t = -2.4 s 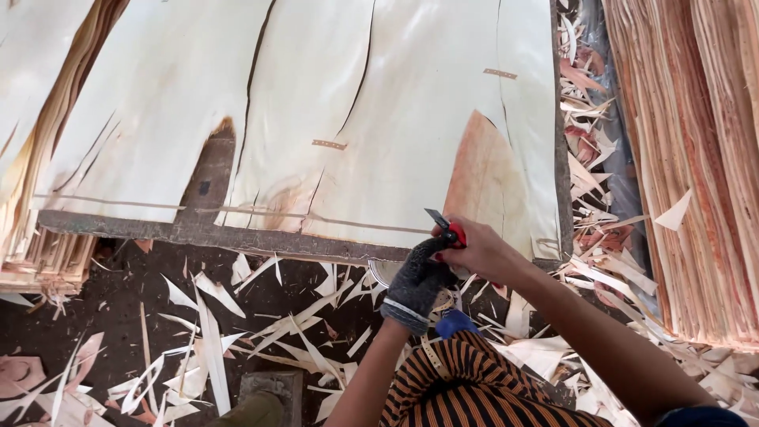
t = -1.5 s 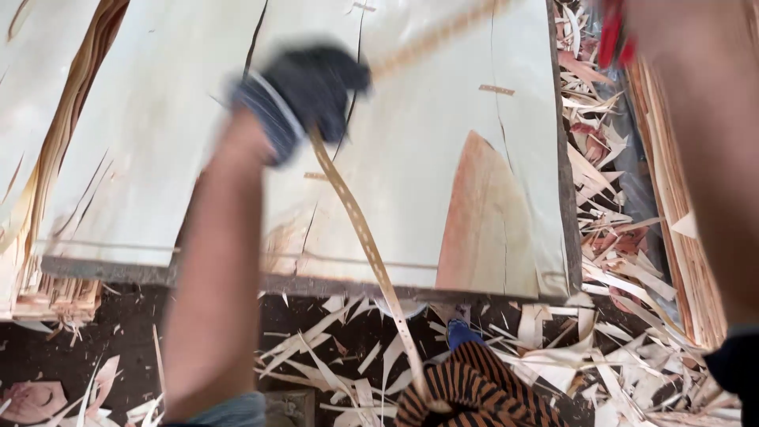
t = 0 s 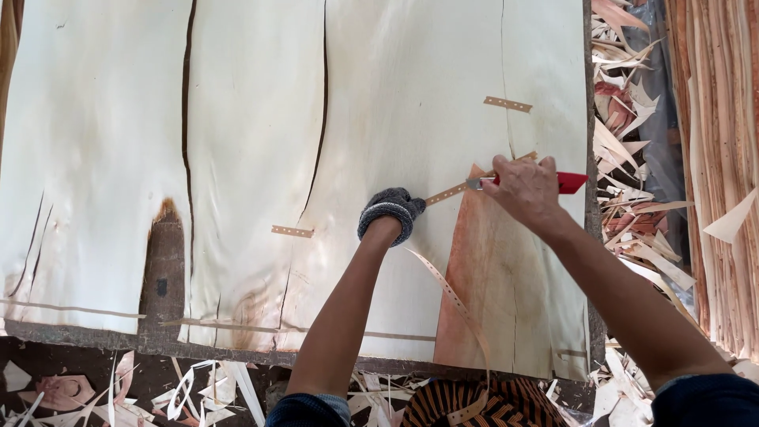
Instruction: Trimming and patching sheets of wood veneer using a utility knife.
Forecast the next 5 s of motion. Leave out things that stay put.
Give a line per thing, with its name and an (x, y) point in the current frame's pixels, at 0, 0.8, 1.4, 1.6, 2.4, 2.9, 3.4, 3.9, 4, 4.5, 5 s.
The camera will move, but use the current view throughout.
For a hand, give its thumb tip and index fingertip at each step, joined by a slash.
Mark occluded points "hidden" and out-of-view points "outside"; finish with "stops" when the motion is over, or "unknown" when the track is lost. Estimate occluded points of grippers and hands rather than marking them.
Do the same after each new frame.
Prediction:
red utility knife: (534, 183) (534, 182) (506, 195) (477, 207) (627, 293) (601, 271) (608, 277) (610, 306) (613, 306) (639, 316) (646, 328)
long perforated brown tape: (441, 278) (443, 277) (453, 291) (468, 301) (539, 301) (536, 282) stops
left hand: (423, 203)/(407, 212) (424, 203)/(410, 213) (443, 227)/(429, 227) (447, 262)/(441, 268) (516, 312)/(503, 309) (516, 287)/(498, 277) stops
right hand: (481, 186)/(501, 184) (487, 175)/(506, 177) (456, 197)/(473, 187) (456, 222)/(478, 211) (598, 292)/(604, 284) (583, 275)/(600, 273) (585, 280)/(606, 278) (570, 297)/(587, 284) (574, 291)/(587, 285) (594, 292)/(617, 292) (591, 298)/(620, 303)

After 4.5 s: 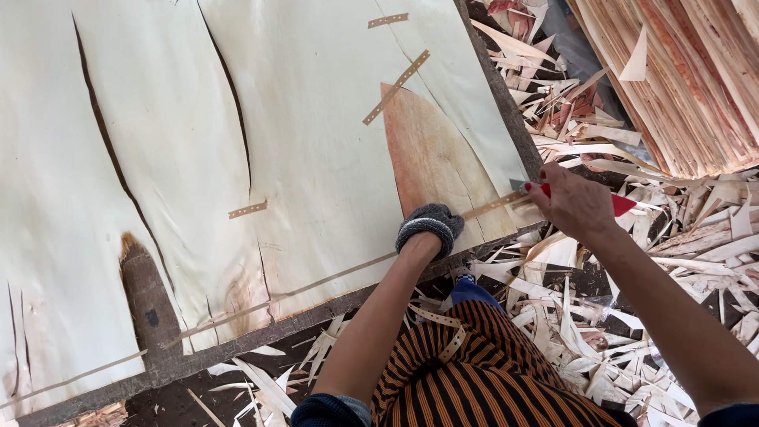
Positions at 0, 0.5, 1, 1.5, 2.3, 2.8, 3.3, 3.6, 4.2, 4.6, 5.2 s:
red utility knife: (572, 197) (584, 205) (547, 200) (553, 210) (542, 187) (538, 184) (540, 204) (536, 204) (509, 199) (484, 211) (496, 210)
long perforated brown tape: (479, 211) (479, 211) (480, 210) (479, 210) (478, 210) (479, 209) (474, 214) (468, 214) (471, 214) (457, 222) (409, 250)
left hand: (460, 220)/(447, 222) (460, 220)/(447, 221) (460, 221)/(447, 223) (460, 220)/(447, 221) (462, 220)/(448, 219) (460, 219)/(446, 220) (460, 219)/(446, 221) (460, 219)/(446, 220) (459, 222)/(445, 223) (447, 229)/(442, 242) (387, 261)/(380, 262)
right hand: (526, 192)/(547, 186) (527, 200)/(556, 195) (526, 202)/(544, 206) (532, 189)/(534, 185) (515, 194)/(547, 180) (516, 194)/(537, 185) (501, 208)/(513, 196) (491, 210)/(508, 201) (489, 209)/(509, 209) (466, 216)/(482, 216) (478, 226)/(495, 217)

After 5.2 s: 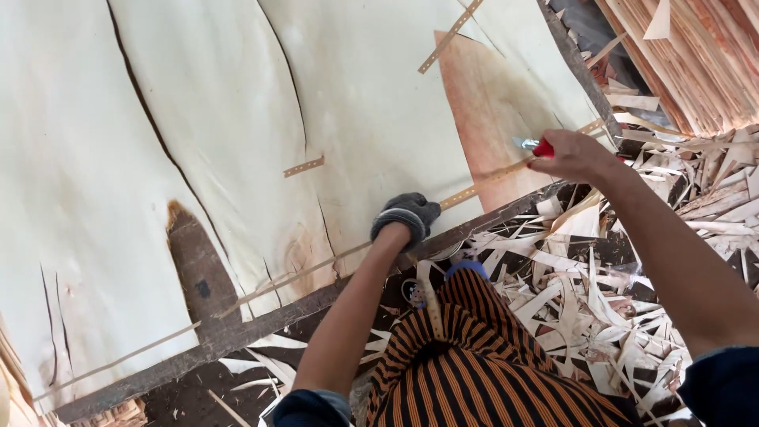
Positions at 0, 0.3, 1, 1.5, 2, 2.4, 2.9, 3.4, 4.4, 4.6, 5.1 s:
red utility knife: (544, 148) (567, 153) (553, 176) (548, 169) (538, 171) (515, 183) (438, 246) (362, 265) (397, 210) (412, 222) (459, 224)
long perforated brown tape: (457, 198) (456, 200) (455, 198) (456, 199) (453, 201) (441, 275) (415, 323) (354, 279) (359, 230) (367, 234) (366, 238)
left hand: (437, 208)/(427, 214) (436, 211)/(427, 216) (438, 208)/(428, 213) (439, 209)/(427, 216) (437, 209)/(427, 215) (440, 212)/(430, 219) (385, 286)/(385, 285) (345, 299)/(347, 278) (336, 238)/(331, 241) (342, 247)/(336, 244) (342, 251)/(337, 253)
right hand: (528, 166)/(543, 157) (516, 161)/(540, 159) (504, 173)/(531, 174) (506, 173)/(535, 168) (480, 184)/(504, 177) (463, 200)/(483, 189) (419, 273)/(427, 252) (347, 279)/(346, 269) (388, 214)/(399, 206) (389, 221)/(407, 212) (415, 225)/(434, 224)

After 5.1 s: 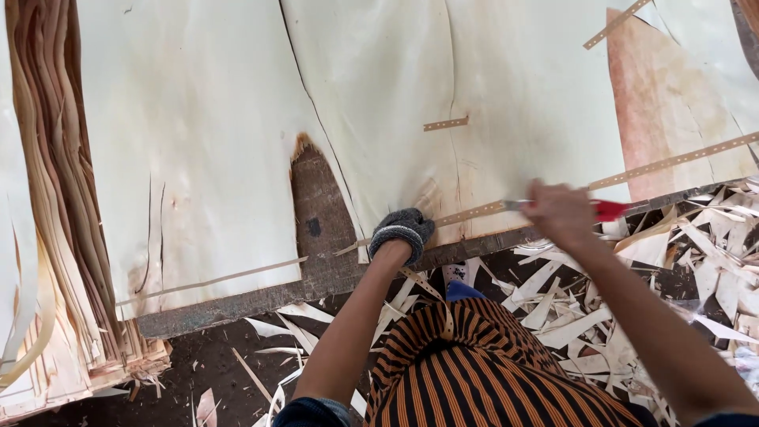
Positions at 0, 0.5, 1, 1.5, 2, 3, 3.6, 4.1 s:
red utility knife: (569, 209) (540, 219) (520, 215) (538, 197) (533, 204) (480, 227) (492, 262) (482, 256)
long perforated brown tape: (452, 218) (446, 225) (436, 233) (465, 220) (422, 224) (401, 301) (437, 334) (437, 334)
left hand: (433, 224)/(422, 228) (426, 228)/(413, 235) (427, 245)/(428, 256) (453, 236)/(451, 242) (403, 231)/(394, 238) (420, 239)/(410, 243) (287, 251)/(293, 243) (154, 296)/(133, 289)
right hand: (517, 206)/(536, 208) (482, 216)/(500, 220) (474, 218)/(490, 213) (494, 201)/(507, 195) (491, 207)/(503, 199) (441, 223)/(456, 216) (470, 257)/(471, 250) (474, 238)/(477, 233)

